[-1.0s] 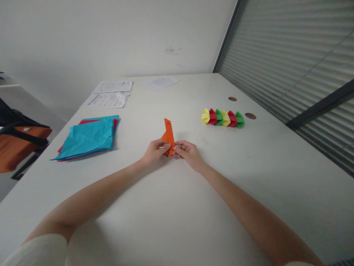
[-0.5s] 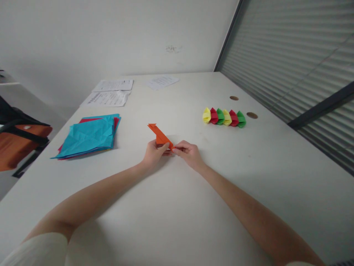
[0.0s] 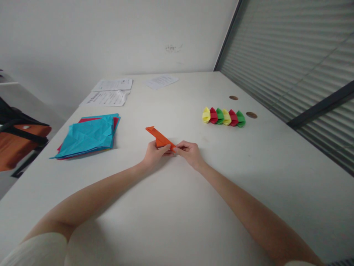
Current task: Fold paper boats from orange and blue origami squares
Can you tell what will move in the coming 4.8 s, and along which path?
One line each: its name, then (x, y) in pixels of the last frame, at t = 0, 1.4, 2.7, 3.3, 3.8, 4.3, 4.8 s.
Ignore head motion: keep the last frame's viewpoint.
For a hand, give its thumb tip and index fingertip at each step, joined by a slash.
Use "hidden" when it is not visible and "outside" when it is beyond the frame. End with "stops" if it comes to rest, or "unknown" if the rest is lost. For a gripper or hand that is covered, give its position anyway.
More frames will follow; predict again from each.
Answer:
left hand: (172, 145)/(169, 146) (173, 146)/(170, 143) (175, 151)/(173, 150) stops

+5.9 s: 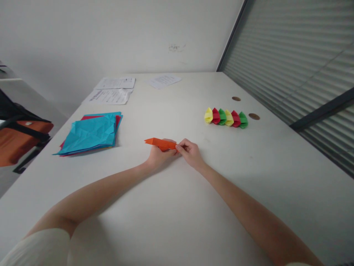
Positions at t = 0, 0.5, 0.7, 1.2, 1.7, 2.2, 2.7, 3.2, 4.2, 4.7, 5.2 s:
orange folded origami paper: (162, 144) (159, 141) (159, 141) (160, 142) (163, 139) (180, 140) (180, 138) (168, 137) (175, 140) (172, 140) (175, 142)
left hand: (179, 150)/(174, 145) (175, 145)/(169, 138) (176, 146)/(169, 138) (175, 146)/(171, 138) (176, 146)/(173, 140) (180, 152)/(179, 151) (171, 143)/(172, 140) (177, 143)/(177, 142) (178, 147)/(175, 138) (174, 150)/(174, 141) (173, 148)/(166, 130)
right hand: (176, 145)/(178, 149) (174, 146)/(176, 152) (175, 146)/(176, 152) (175, 147)/(177, 154) (177, 146)/(177, 154) (181, 144)/(181, 146) (189, 137)/(192, 132) (177, 150)/(177, 147) (178, 148)/(179, 151) (173, 153)/(170, 151) (176, 150)/(177, 155)

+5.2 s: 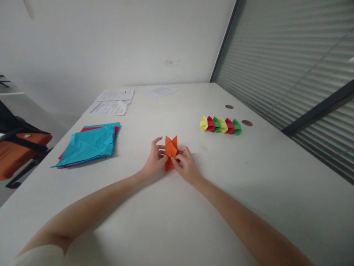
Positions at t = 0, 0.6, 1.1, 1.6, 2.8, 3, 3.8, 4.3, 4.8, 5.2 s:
orange folded origami paper: (171, 151) (167, 158) (168, 150) (165, 144) (165, 143) (161, 150) (162, 150) (162, 145) (158, 149) (157, 150)
left hand: (169, 157)/(162, 140) (161, 143)/(160, 138) (172, 162)/(172, 152) (169, 155)/(166, 144) (172, 157)/(173, 152) (170, 154)/(171, 150) (174, 159)/(172, 155) (171, 154)/(172, 153) (171, 154)/(171, 153) (171, 156)/(170, 146)
right hand: (173, 159)/(174, 164) (171, 162)/(175, 168) (174, 158)/(174, 163) (175, 157)/(173, 156) (176, 157)/(173, 157) (177, 156)/(174, 156) (177, 156)/(174, 156) (177, 157)/(173, 157) stops

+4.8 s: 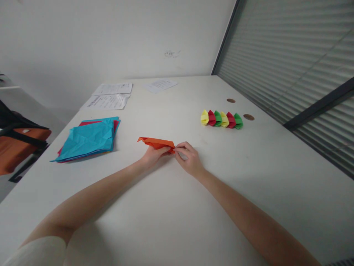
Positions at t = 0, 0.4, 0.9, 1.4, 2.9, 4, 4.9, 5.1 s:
orange folded origami paper: (158, 143) (157, 144) (159, 145) (162, 146) (172, 144) (172, 155) (169, 160) (169, 160)
left hand: (171, 148)/(172, 147) (171, 150)/(170, 140) (172, 152)/(173, 145) (175, 156)/(176, 149) (168, 138)/(169, 134) (167, 147)/(170, 139) (171, 146)/(168, 141) (170, 145)/(168, 141)
right hand: (176, 152)/(172, 152) (171, 155)/(171, 151) (176, 152)/(173, 152) (175, 151)/(174, 146) (173, 151)/(172, 147) (171, 140)/(168, 142) (172, 145)/(165, 145) (171, 143)/(166, 146)

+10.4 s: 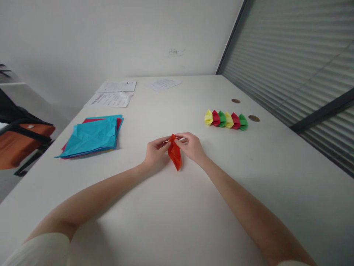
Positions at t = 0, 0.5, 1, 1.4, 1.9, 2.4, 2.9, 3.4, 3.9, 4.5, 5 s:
orange folded origami paper: (175, 153) (174, 153) (173, 154) (180, 154) (177, 144) (176, 148) (183, 146) (182, 149) (179, 148) (179, 150) (178, 151)
left hand: (174, 143)/(174, 138) (171, 144)/(171, 138) (172, 144)/(172, 139) (172, 142)/(171, 139) (164, 141)/(166, 137) (163, 144)/(165, 141) (171, 149)/(171, 144) (174, 152)/(177, 150) (170, 147)/(170, 150) (173, 152)/(177, 149) (173, 151)/(178, 149)
right hand: (175, 141)/(173, 137) (176, 140)/(172, 137) (174, 142)/(171, 138) (174, 142)/(171, 141) (189, 135)/(185, 131) (190, 153)/(186, 152) (195, 148)/(191, 148) (191, 149)/(189, 150) (188, 146)/(190, 149) (185, 149)/(184, 147) (183, 150)/(182, 147)

